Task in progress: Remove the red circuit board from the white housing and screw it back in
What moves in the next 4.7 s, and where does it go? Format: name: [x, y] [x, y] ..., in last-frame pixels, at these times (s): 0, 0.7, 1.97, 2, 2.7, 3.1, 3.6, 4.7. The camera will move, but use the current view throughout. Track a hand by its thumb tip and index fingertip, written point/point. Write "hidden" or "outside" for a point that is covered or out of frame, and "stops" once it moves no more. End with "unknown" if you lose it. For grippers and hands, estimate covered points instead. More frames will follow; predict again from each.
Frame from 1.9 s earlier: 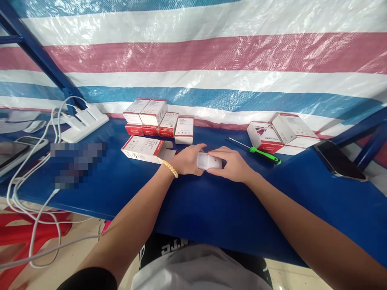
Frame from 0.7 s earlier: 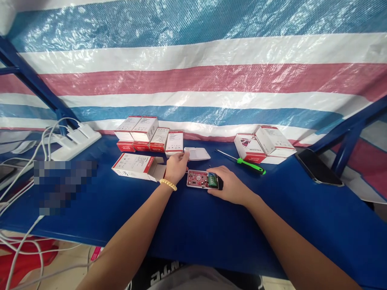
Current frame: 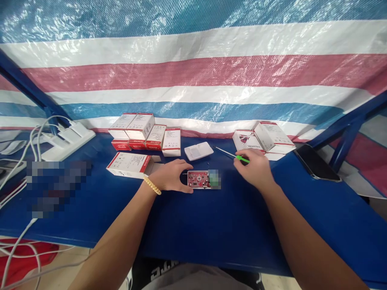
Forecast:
green and black screwdriver: [239, 158] [276, 120] [203, 150] [203, 150] [210, 152] [206, 154] [207, 151] [206, 154]
left hand: [194, 191]/[193, 168] [194, 190]/[194, 171] [202, 190]/[199, 170] [203, 190]/[200, 170] [207, 192]/[203, 170] [204, 189]/[201, 168] [204, 189]/[200, 168] [206, 189]/[203, 176]
right hand: [237, 158]/[235, 155] [272, 116]/[296, 105] [201, 148]/[199, 132] [201, 147]/[198, 132] [214, 137]/[205, 129] [210, 142]/[206, 126] [212, 133]/[209, 125] [209, 139]/[208, 131]

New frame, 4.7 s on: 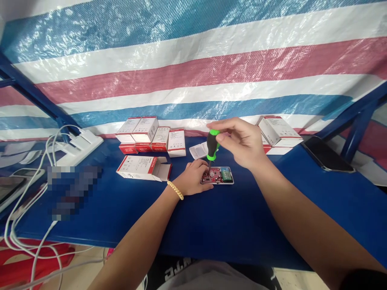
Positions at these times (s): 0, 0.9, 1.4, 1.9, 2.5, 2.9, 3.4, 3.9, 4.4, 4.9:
green and black screwdriver: [212, 151] [215, 149] [212, 149] [213, 148] [222, 137] [242, 123] [240, 160] [228, 181] [222, 164] [214, 158]
left hand: [214, 187]/[209, 174] [213, 189]/[207, 175] [215, 190]/[207, 175] [215, 190]/[208, 175] [214, 178]/[209, 171] [207, 164]/[203, 166] [194, 163]/[198, 164] [214, 176]/[220, 163] [204, 168]/[208, 156] [209, 176]/[207, 164]
right hand: [214, 136]/[212, 129] [221, 134]/[213, 127] [216, 135]/[208, 128] [212, 139]/[206, 126] [224, 126]/[224, 107] [250, 110]/[258, 85] [234, 160]/[230, 157] [221, 176]/[218, 178] [220, 164]/[219, 166] [215, 161]/[216, 162]

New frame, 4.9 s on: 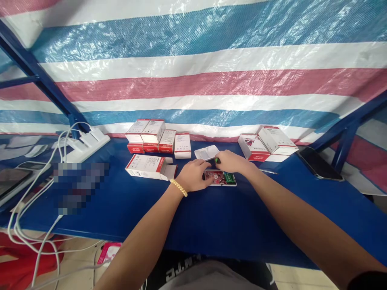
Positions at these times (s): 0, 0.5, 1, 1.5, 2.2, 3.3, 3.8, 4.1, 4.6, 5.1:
green and black screwdriver: [219, 161] [246, 145] [249, 160] [252, 165] [268, 173] stops
red circuit board: [220, 178] [220, 178] [219, 175] [220, 178] [218, 179] [222, 179] [227, 172] [227, 173] [227, 175] [259, 161]
left hand: [214, 177]/[211, 167] [213, 189]/[213, 169] [210, 183]/[214, 164] [212, 187]/[214, 168] [211, 190]/[213, 170] [214, 187]/[216, 174] [220, 177]/[220, 173] [224, 182]/[222, 159] [213, 164]/[212, 170] [171, 139]/[173, 138]
right hand: [218, 164]/[219, 166] [241, 139]/[238, 124] [241, 162]/[241, 157] [239, 165]/[238, 157] [228, 190]/[226, 173] [233, 183]/[232, 174] [234, 173]/[234, 165] [231, 165]/[229, 171] [231, 166]/[231, 174] [264, 153]/[260, 157]

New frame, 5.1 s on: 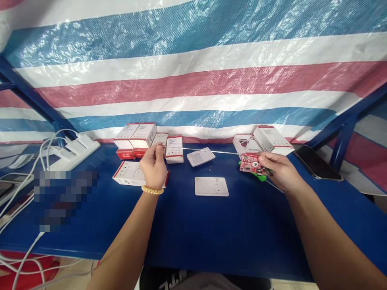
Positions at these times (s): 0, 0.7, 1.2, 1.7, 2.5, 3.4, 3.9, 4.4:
red circuit board: [253, 164] [220, 179] [219, 182] [219, 188] [220, 182] [219, 184] [222, 181] [252, 162]
white housing base: [212, 186] [212, 186] [211, 187] [204, 190] [208, 186] [206, 186] [206, 184] [210, 181]
left hand: [159, 145]/[162, 144] [210, 188]/[212, 158] [208, 189]/[213, 169] [207, 180]/[214, 180] [207, 190]/[214, 169] [214, 193]/[215, 170] [208, 194]/[206, 158] [208, 192]/[206, 158]
right hand: [256, 157]/[253, 160] [223, 169]/[227, 179] [220, 174]/[221, 181] [220, 178]/[224, 187] [221, 173]/[222, 180] [216, 193]/[214, 173] [219, 190]/[219, 172] [262, 153]/[237, 157]

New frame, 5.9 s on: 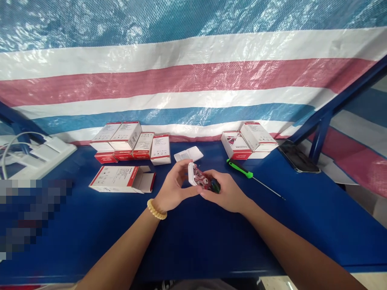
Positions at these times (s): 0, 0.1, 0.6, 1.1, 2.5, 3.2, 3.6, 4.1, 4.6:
red circuit board: [205, 180] [206, 179] [207, 176] [208, 179] [202, 177] [199, 176] stops
white housing base: [193, 175] [195, 173] [198, 173] [198, 177] [200, 180] [197, 180] stops
left hand: [201, 189]/[194, 162] [201, 189]/[194, 161] [202, 189]/[197, 165] [201, 193]/[195, 173] [200, 181]/[192, 170] [193, 178]/[188, 166] [190, 175]/[187, 164] [189, 171]/[188, 164] [187, 169]/[186, 163]
right hand: [200, 190]/[200, 178] [200, 190]/[201, 177] [201, 188]/[205, 174] [204, 193]/[204, 178] [214, 187]/[207, 168] [214, 181]/[208, 165] [214, 182]/[206, 168] [213, 182]/[208, 176] [213, 182]/[209, 173]

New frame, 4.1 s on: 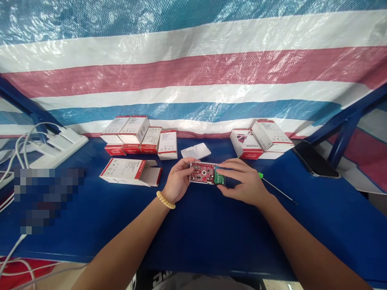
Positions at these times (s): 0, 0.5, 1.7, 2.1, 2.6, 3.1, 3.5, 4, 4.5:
green and black screwdriver: [261, 176] [261, 176] [261, 176] [261, 176] [261, 176] [261, 176] [261, 176] [261, 176] [246, 167]
red circuit board: [207, 173] [206, 173] [207, 179] [209, 179] [206, 187] stops
white housing base: [204, 177] [204, 177] [206, 183] [209, 184] [207, 191] [205, 194] stops
tiny metal screw: hidden hidden hidden [205, 165] [205, 165] [204, 167] [192, 167] [199, 176] [197, 172]
left hand: [196, 167]/[195, 160] [194, 165]/[193, 159] [202, 189]/[204, 169] [204, 188]/[207, 170] [202, 201]/[202, 182] [197, 204]/[197, 175] [195, 169]/[198, 165] [198, 178]/[202, 178] [197, 172]/[199, 172]
right hand: [220, 181]/[215, 173] [220, 180]/[217, 171] [214, 174]/[212, 167] [220, 168]/[216, 167] [214, 176]/[212, 176] [205, 166]/[203, 166] [195, 164]/[196, 168] [201, 170]/[204, 174] [243, 169]/[247, 168]

